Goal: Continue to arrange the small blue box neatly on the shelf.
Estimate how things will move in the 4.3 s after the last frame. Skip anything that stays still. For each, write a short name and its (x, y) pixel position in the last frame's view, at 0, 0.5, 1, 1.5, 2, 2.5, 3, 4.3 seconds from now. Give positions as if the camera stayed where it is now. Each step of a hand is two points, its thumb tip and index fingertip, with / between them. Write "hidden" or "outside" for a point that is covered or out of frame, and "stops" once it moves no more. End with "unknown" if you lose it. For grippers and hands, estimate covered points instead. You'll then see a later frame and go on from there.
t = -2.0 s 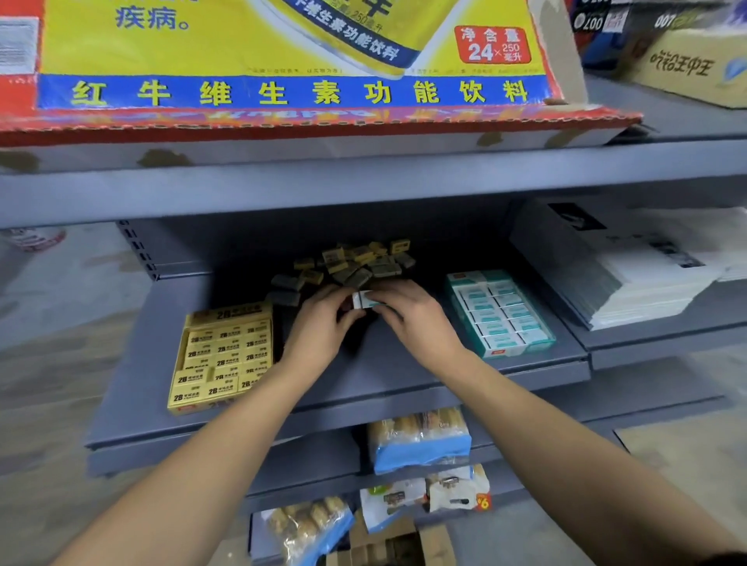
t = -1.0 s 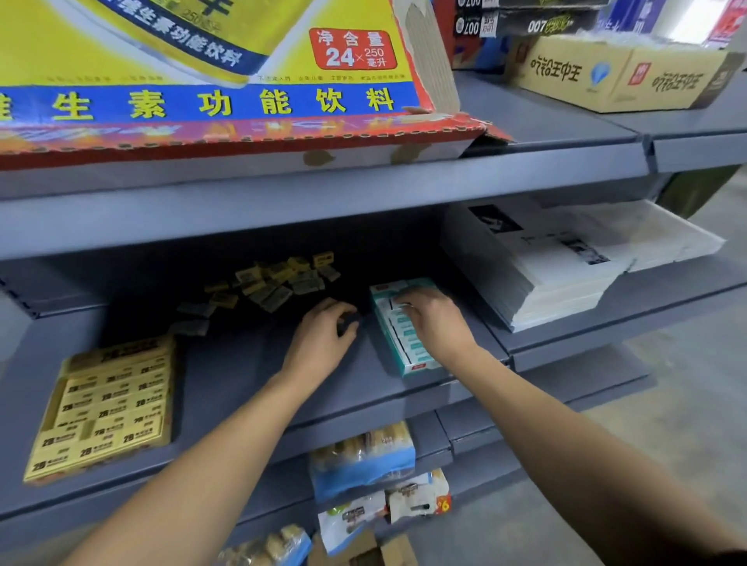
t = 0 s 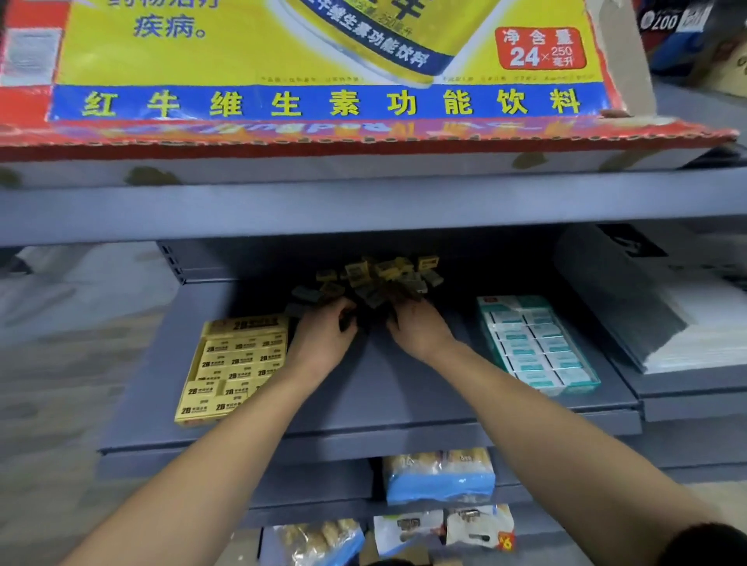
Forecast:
small blue and white box: hidden (375, 315) (373, 318) (381, 307) (386, 311) (497, 307) (542, 315) hidden
left hand: (353, 317)/(355, 305) (341, 315)/(342, 301) (362, 330)/(363, 310) (356, 325)/(354, 294) (378, 321)/(378, 306) (460, 325)/(450, 301) (477, 324)/(479, 309) (367, 311)/(366, 293)
right hand: (390, 311)/(386, 290) (389, 316)/(372, 306) (377, 328)/(374, 294) (390, 314)/(379, 286) (396, 319)/(390, 302) (517, 317)/(500, 305) (551, 320)/(537, 313) (413, 306)/(401, 286)

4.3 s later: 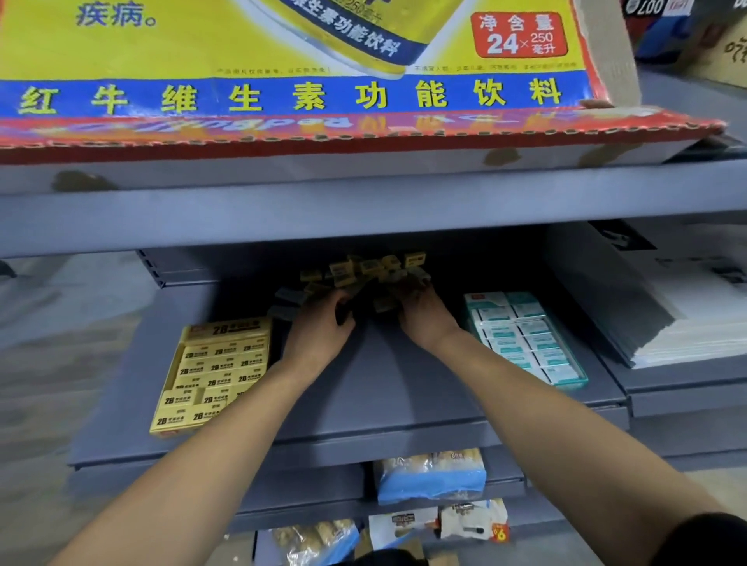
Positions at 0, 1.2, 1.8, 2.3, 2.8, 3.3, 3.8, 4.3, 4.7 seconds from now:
small blue and white box: (386, 302) (341, 332) (378, 320) (486, 317) (500, 324) (497, 327) hidden hidden hidden
small blue and white box: (284, 313) (284, 313) (284, 313) (284, 313) (284, 313) (284, 313) (284, 313) (285, 313) (298, 321)
left hand: (350, 312)/(349, 293) (324, 332)/(330, 312) (371, 329)/(371, 308) (448, 325)/(450, 299) (451, 328)/(454, 306) (445, 330)/(450, 309) (327, 332)/(328, 309) (245, 319)/(244, 296) (256, 321)/(257, 298)
right hand: (398, 305)/(386, 284) (351, 329)/(349, 314) (392, 324)/(382, 309) (501, 319)/(491, 312) (508, 328)/(495, 317) (502, 337)/(494, 324) (366, 336)/(356, 322) (286, 323)/(280, 302) (309, 322)/(299, 311)

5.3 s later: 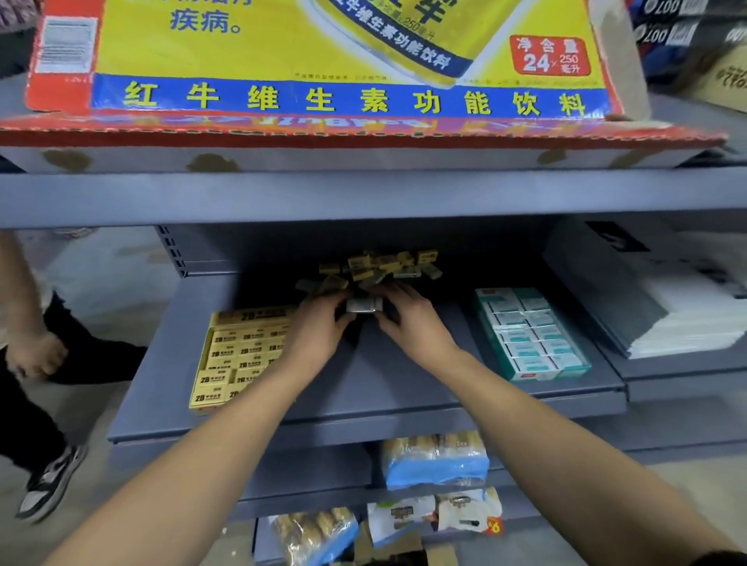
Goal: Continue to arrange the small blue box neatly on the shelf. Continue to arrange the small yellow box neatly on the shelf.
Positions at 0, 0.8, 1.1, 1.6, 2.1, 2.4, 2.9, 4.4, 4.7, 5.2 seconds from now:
small blue and white box: (364, 305) (385, 299) (366, 301) (457, 303) (546, 322) (539, 322) hidden hidden hidden hidden
small yellow 2B box: hidden hidden hidden hidden hidden hidden hidden (372, 286) (366, 308) (369, 320)
left hand: (353, 312)/(355, 294) (369, 308)/(370, 287) (350, 312)/(349, 287) (431, 316)/(431, 295) (514, 319)/(515, 301) (501, 317)/(501, 303) (408, 318)/(406, 300) (341, 299)/(341, 280) (354, 317)/(358, 295) (362, 330)/(364, 306)
right hand: (381, 315)/(372, 288) (390, 304)/(386, 287) (375, 311)/(368, 291) (471, 317)/(463, 303) (570, 332)/(556, 319) (556, 324)/(537, 316) (451, 316)/(437, 303) (379, 295)/(378, 259) (373, 317)/(365, 284) (380, 323)/(377, 306)

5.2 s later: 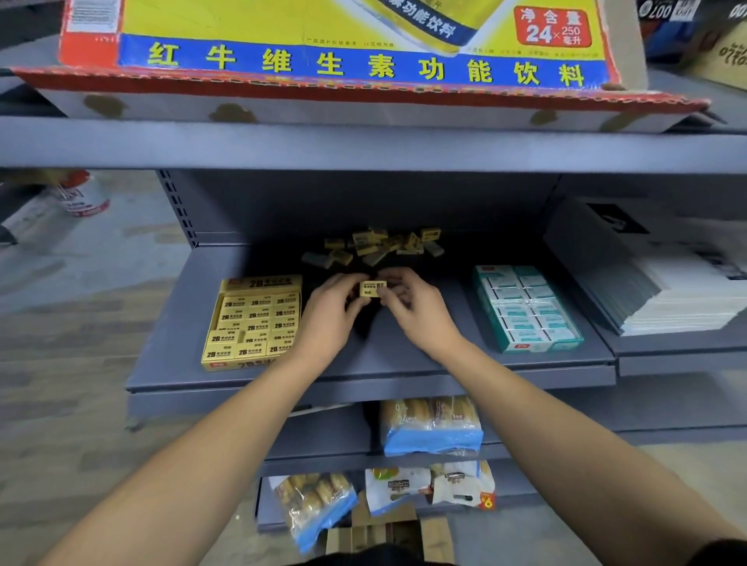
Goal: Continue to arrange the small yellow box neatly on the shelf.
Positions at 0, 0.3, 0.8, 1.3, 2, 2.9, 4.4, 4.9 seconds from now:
small yellow 2B box: (372, 288) (370, 287) (375, 290) (340, 287) (269, 336) hidden hidden hidden
left hand: (365, 297)/(368, 275) (362, 297)/(363, 274) (366, 298)/(370, 269) (316, 298)/(322, 268) (162, 365)/(176, 335) (337, 280)/(341, 262) (357, 280)/(358, 262) (363, 286)/(367, 263)
right hand: (382, 291)/(380, 275) (381, 299)/(382, 278) (383, 284)/(382, 270) (350, 295)/(348, 281) (264, 335)/(257, 330) (370, 290)/(364, 276) (378, 283)/(376, 264) (380, 284)/(384, 267)

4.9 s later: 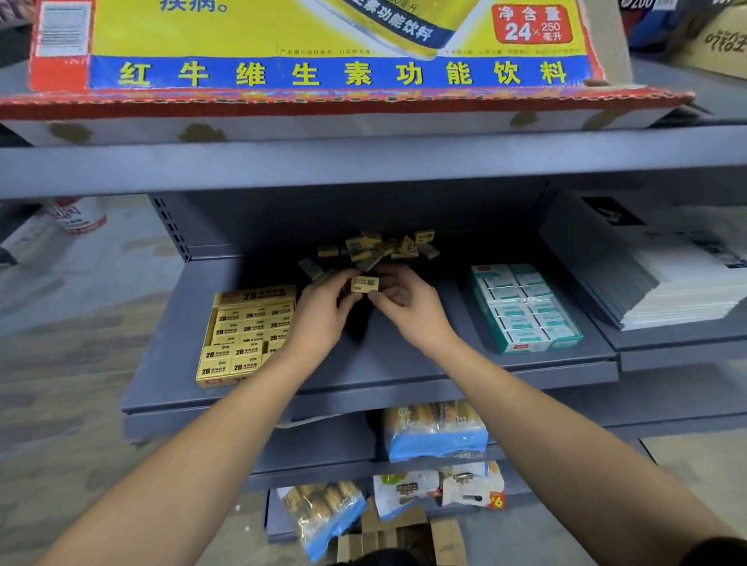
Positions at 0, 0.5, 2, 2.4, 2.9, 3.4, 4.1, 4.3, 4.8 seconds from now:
small yellow 2B box: (364, 284) (376, 282) (276, 358) (274, 358) hidden hidden hidden hidden hidden
small yellow 2B box: hidden hidden hidden hidden hidden hidden (361, 266) (363, 273) (370, 290)
left hand: (357, 293)/(359, 270) (366, 303)/(365, 279) (179, 360)/(191, 337) (197, 352)/(207, 326) (287, 301)/(286, 285) (342, 272)/(342, 254) (332, 276)/(332, 263) (340, 283)/(339, 263) (361, 296)/(361, 278)
right hand: (373, 291)/(376, 273) (384, 283)/(379, 276) (282, 349)/(281, 347) (282, 348)/(280, 350) (324, 308)/(318, 298) (368, 278)/(364, 266) (378, 261)/(368, 251) (371, 283)/(368, 265) (380, 304)/(377, 283)

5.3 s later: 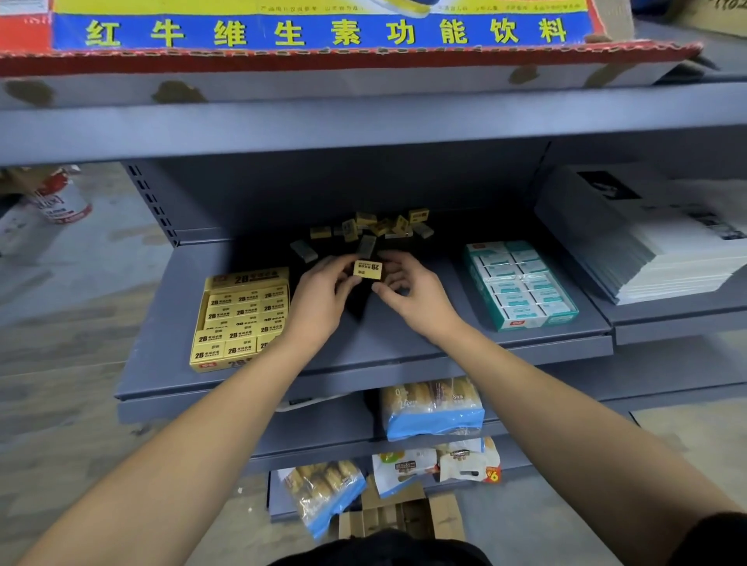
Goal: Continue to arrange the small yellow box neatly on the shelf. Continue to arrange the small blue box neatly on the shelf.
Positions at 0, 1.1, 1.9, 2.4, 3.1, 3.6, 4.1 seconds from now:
small yellow 2B box: (368, 270) (310, 276) (231, 315) hidden hidden hidden hidden
small blue and white box: (303, 251) (303, 251) (303, 251) (303, 251) (300, 250) (312, 262) (349, 273)
left hand: (356, 277)/(358, 255) (278, 287)/(275, 261) (136, 354)/(131, 326) (261, 292)/(258, 272) (274, 271)/(270, 254) (299, 274)/(293, 247) (342, 273)/(344, 243)
right hand: (375, 284)/(378, 260) (326, 281)/(325, 272) (223, 319)/(218, 320) (300, 292)/(293, 281) (303, 269)/(307, 249) (330, 270)/(331, 243) (364, 273)/(368, 255)

